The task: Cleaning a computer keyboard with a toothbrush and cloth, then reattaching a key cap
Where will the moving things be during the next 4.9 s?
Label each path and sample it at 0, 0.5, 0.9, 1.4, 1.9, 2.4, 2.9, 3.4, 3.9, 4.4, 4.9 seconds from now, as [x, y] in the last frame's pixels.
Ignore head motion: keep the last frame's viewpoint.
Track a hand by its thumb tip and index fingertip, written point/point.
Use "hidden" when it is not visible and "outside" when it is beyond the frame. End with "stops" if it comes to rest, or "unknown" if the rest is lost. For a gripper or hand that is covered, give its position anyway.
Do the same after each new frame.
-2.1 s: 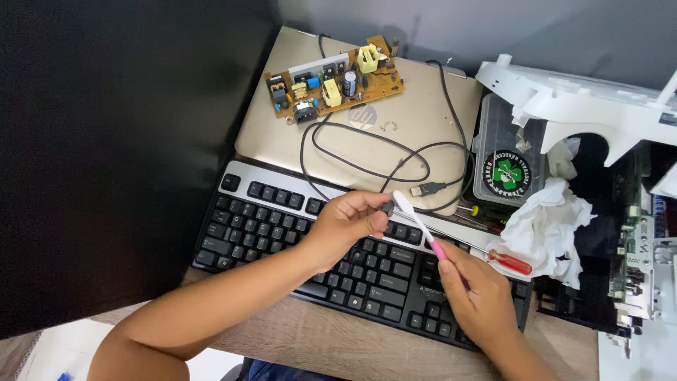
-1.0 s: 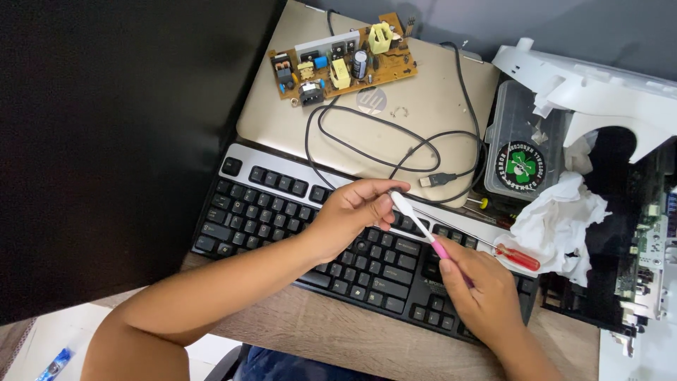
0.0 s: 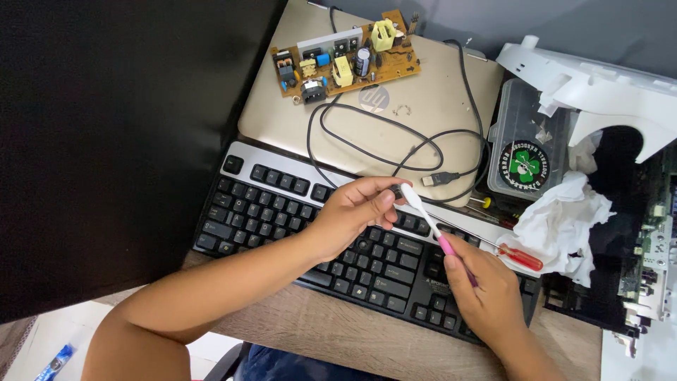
left hand: [391, 198]/[407, 186] [391, 199]/[404, 183] [390, 197]/[407, 182] [395, 204]/[399, 184] [394, 209]/[394, 194] [395, 209]/[396, 193] [393, 205]/[394, 191] [399, 216]/[401, 201] [394, 202]/[407, 186] [391, 196]/[409, 185] [390, 198]/[402, 183]

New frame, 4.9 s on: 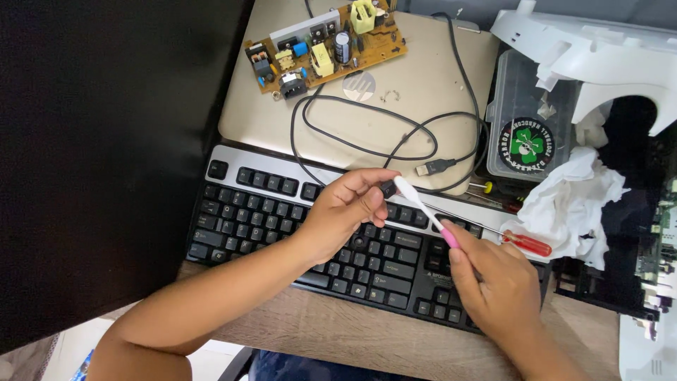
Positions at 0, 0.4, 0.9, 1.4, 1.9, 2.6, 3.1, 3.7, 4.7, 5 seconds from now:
pink and white toothbrush: [444, 232] [437, 235] [438, 235] [438, 235] [436, 233] [432, 238] [445, 234] [443, 238] stops
right hand: [457, 251]/[445, 223] [448, 255]/[436, 229] [450, 254]/[441, 228] [451, 255]/[439, 229] [449, 256]/[438, 228] [441, 258]/[434, 228] [454, 256]/[447, 223] [453, 259]/[445, 226] [447, 266]/[442, 232] [452, 261]/[444, 229]

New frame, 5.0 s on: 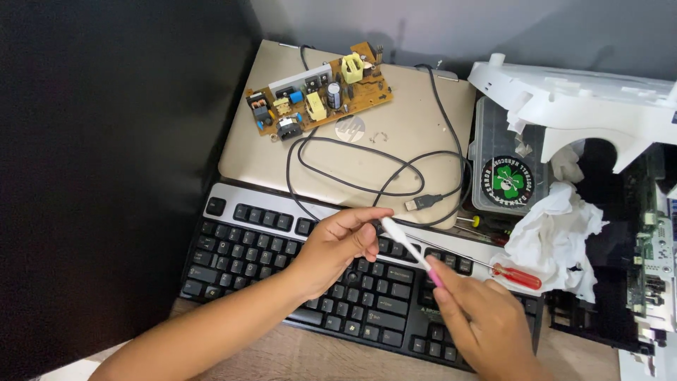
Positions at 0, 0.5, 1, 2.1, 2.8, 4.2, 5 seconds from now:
right hand: [441, 293]/[432, 261] [434, 298]/[425, 266] [437, 296]/[428, 263] [447, 295]/[446, 260] [436, 299]/[430, 263] [433, 300]/[427, 266] [432, 302]/[422, 271]

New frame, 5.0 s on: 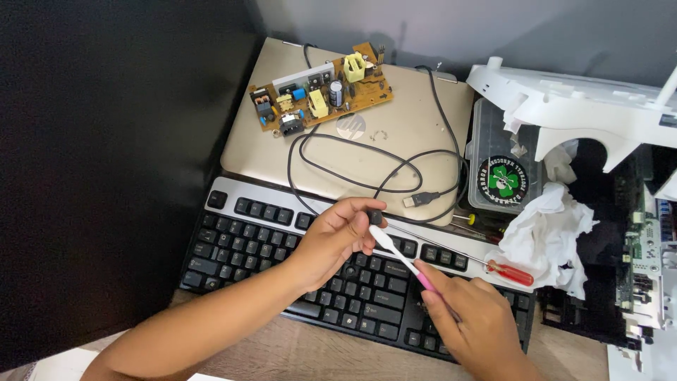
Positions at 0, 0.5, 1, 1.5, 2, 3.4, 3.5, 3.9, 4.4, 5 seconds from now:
left hand: [366, 220]/[382, 208] [367, 219]/[383, 209] [367, 221]/[383, 210] [368, 222]/[384, 209] [369, 221]/[384, 210] [368, 223]/[379, 211] [368, 224]/[381, 211] [367, 221]/[381, 210] [372, 228]/[381, 210] [376, 235]/[380, 214]

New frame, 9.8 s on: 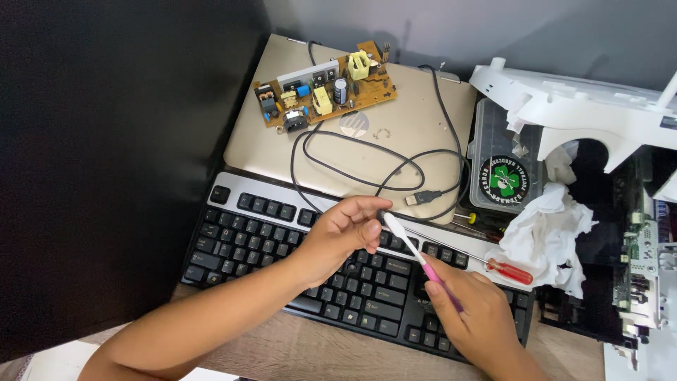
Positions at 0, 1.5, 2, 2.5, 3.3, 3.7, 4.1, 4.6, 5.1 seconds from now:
pink and white toothbrush: [426, 266] [425, 269] [431, 263] [428, 265] [423, 269] [426, 267] [451, 242] [417, 254] [412, 255]
small black key cap: [382, 216] [382, 214] [385, 223] [380, 216] [376, 219] [381, 222] [384, 221] [404, 272] [405, 289]
left hand: [378, 227]/[389, 207] [375, 224]/[381, 211] [380, 230]/[383, 218] [371, 216]/[383, 209] [371, 216]/[388, 209] [379, 226]/[394, 204] [378, 227]/[395, 203] [405, 290]/[406, 265] [398, 309]/[399, 280]
right hand: [433, 288]/[424, 257] [432, 289]/[419, 259] [438, 285]/[428, 258] [436, 286]/[426, 257] [432, 290]/[419, 261] [436, 286]/[421, 255] [455, 268]/[457, 237] [433, 300]/[435, 280] [407, 299]/[416, 283]

